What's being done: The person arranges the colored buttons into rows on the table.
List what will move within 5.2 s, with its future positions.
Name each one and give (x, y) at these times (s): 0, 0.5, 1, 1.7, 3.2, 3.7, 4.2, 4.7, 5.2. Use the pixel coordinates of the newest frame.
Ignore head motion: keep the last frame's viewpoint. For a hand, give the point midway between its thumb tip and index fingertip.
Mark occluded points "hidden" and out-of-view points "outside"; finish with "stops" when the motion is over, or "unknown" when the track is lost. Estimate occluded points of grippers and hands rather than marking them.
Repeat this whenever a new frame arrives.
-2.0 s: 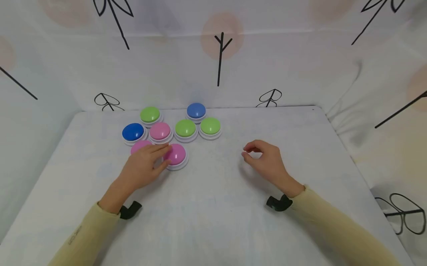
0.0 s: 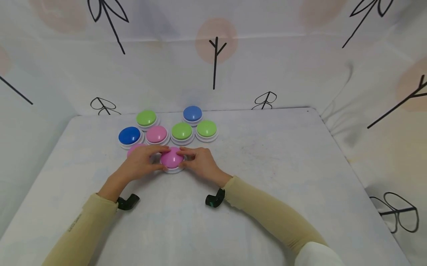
pink round button: (172, 159) (177, 160) (184, 163) (192, 166) (198, 168) stops
left hand: (174, 160) (180, 161) (187, 164) (196, 167) (201, 168) (194, 159) (196, 145) (202, 131) (207, 130)
right hand: (183, 159) (188, 160) (195, 162) (205, 166) (211, 167) (215, 158) (220, 139) (220, 129) (216, 128)

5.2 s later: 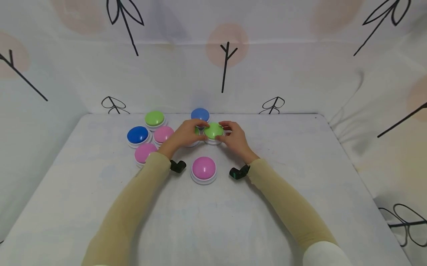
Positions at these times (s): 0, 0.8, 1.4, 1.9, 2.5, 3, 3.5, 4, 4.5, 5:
green round button: (213, 132) (213, 132) (213, 132) (214, 133) (218, 135) (220, 140) (225, 147) (229, 156) (231, 163) (232, 168)
left hand: (214, 132) (216, 132) (216, 133) (217, 133) (220, 135) (223, 141) (228, 148) (233, 158) (233, 164) (235, 168)
right hand: (223, 131) (221, 133) (221, 133) (223, 133) (226, 135) (229, 141) (234, 148) (239, 157) (239, 165) (241, 170)

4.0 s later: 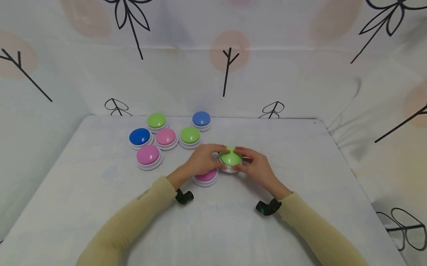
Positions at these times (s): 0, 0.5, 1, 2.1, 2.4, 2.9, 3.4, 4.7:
green round button: (230, 158) (231, 165) (233, 170) stops
left hand: (234, 160) (234, 166) (235, 170) (233, 170) (230, 165) (218, 156) (204, 148) (187, 134)
right hand: (240, 160) (240, 167) (241, 172) (242, 170) (241, 164) (232, 154) (218, 142) (200, 131)

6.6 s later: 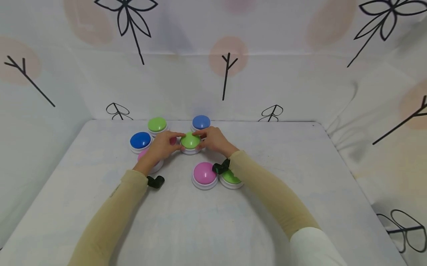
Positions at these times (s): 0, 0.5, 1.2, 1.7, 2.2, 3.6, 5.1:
green round button: (191, 142) (191, 142) (200, 142) (214, 147) (229, 153) (260, 168) (261, 175)
left hand: (191, 142) (191, 141) (200, 142) (214, 147) (229, 154) (261, 169) (260, 172)
right hand: (200, 141) (201, 140) (211, 142) (225, 147) (241, 154) (273, 171) (274, 178)

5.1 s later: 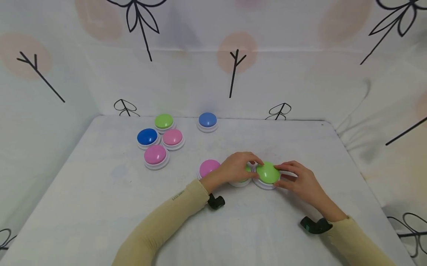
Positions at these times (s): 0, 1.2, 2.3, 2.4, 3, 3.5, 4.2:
left hand: (267, 171) (232, 140) (209, 119) (209, 119) (208, 120) (207, 121) (211, 120)
right hand: (281, 178) (258, 140) (226, 120) (224, 120) (220, 122) stops

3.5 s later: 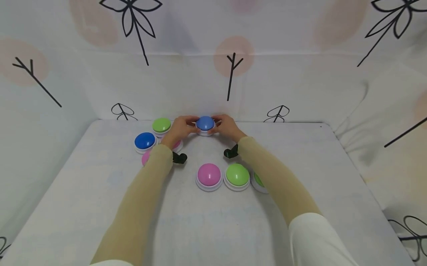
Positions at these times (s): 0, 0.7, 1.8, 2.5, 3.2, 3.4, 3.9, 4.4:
light blue round button: (206, 124) (208, 124) (225, 126) (244, 141) (268, 155) (274, 158) (290, 166) (294, 173)
left hand: (205, 124) (208, 123) (225, 125) (245, 141) (269, 154) (277, 158) (294, 165) (297, 172)
right hand: (215, 125) (217, 125) (235, 126) (256, 142) (279, 156) (287, 159) (303, 168) (307, 175)

